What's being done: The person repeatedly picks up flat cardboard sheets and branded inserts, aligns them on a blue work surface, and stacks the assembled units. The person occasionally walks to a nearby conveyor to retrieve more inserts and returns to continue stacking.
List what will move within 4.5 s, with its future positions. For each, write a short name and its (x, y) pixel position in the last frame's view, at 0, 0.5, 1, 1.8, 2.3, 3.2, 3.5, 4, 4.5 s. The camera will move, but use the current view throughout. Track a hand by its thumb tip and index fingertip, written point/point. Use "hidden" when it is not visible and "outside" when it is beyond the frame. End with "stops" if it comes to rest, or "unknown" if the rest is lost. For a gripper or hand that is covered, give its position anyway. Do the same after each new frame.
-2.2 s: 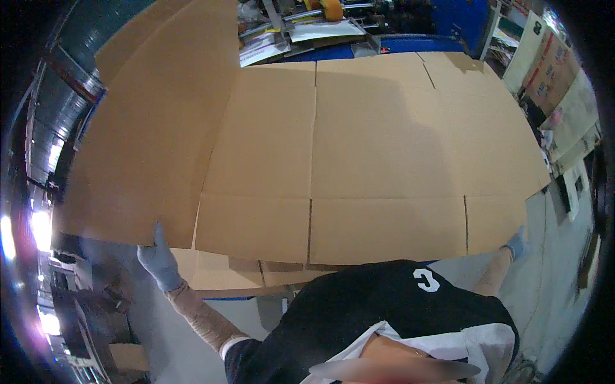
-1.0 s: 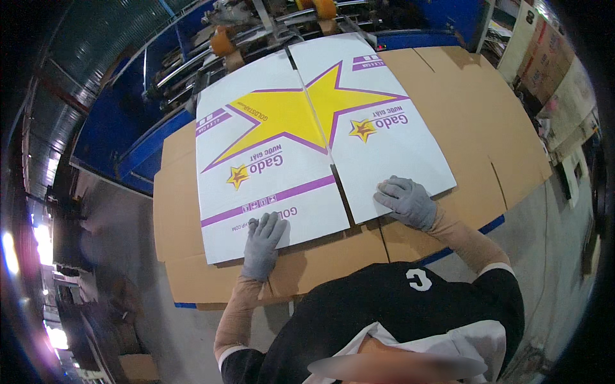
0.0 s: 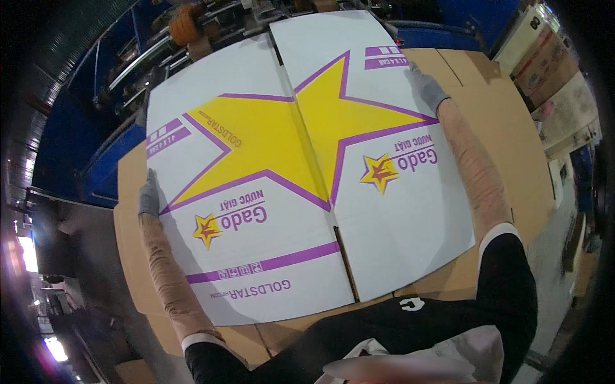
Gado printed cardboard box blank: (312, 158) (313, 178) (312, 162) (273, 48) (233, 56) (233, 56) (233, 56) hidden hidden
Gado printed cardboard box blank: (500, 144) (500, 144) (500, 144) (500, 144) (500, 144) (269, 226) (329, 145) (350, 234) (355, 205)
left hand: (150, 173)/(151, 173) (154, 176)/(148, 184) (200, 207)/(193, 195) (252, 156)/(226, 130) (190, 304)/(183, 316) (182, 329)/(160, 324) (346, 311)/(356, 306) (268, 327)/(255, 320) (157, 315)/(143, 310)
right hand: (408, 78)/(403, 67) (414, 76)/(416, 74) (370, 173)/(373, 151) (347, 105)/(352, 75) (365, 177)/(367, 158) (398, 143)/(380, 150) (427, 36)/(393, 28) (461, 169)/(448, 164) (513, 239)/(508, 227)

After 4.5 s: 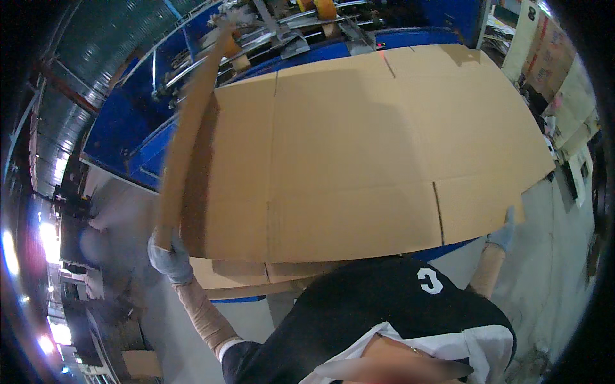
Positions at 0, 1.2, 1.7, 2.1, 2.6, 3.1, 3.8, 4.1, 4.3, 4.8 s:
Gado printed cardboard box blank: (332, 158) (326, 137) (300, 91) (281, 71) (281, 71) (281, 71) (281, 71) hidden hidden hidden
Gado printed cardboard box blank: (240, 273) (240, 273) (240, 273) (240, 273) (240, 273) (275, 253) (316, 195) (322, 197) (303, 203) (286, 217)
left hand: (171, 229)/(161, 223) (276, 223)/(288, 208) (259, 195)/(250, 181) (243, 240)/(229, 231) (210, 289)/(201, 304) (195, 311)/(192, 307) (329, 296)/(333, 281) (333, 293)/(335, 277) (300, 290)/(293, 270) (162, 256)/(156, 254)
right hand: (512, 208)/(506, 199) (379, 196)/(369, 186) (373, 124)/(374, 109) (382, 158)/(382, 146) (402, 199)/(402, 188) (400, 195)/(399, 183) (411, 90)/(376, 99) (397, 103)/(378, 101) (398, 141)/(383, 132) (518, 237)/(516, 233)

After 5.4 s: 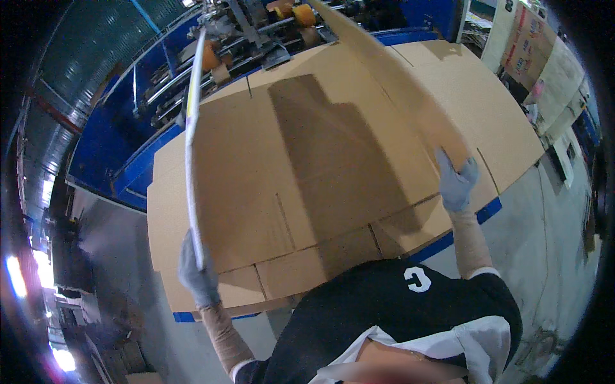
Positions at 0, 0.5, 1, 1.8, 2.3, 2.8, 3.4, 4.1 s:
Gado printed cardboard box blank: (317, 168) (309, 143) (307, 148) (319, 205) (338, 259) stops
Gado printed cardboard box blank: (471, 110) (471, 110) (471, 110) (471, 110) (471, 110) (471, 110) (370, 281) (375, 354)
left hand: (202, 249)/(192, 238) (274, 255)/(282, 235) (263, 242)/(271, 226) (272, 251)/(263, 236) (265, 358)/(250, 355) (226, 375)/(224, 381) outside outside
right hand: (442, 159)/(447, 142) (394, 196)/(379, 185) (389, 190)/(375, 180) (384, 166)/(382, 150) (414, 245)/(418, 231) (440, 298)/(444, 289) (441, 307)/(444, 297) (445, 290)/(420, 275)

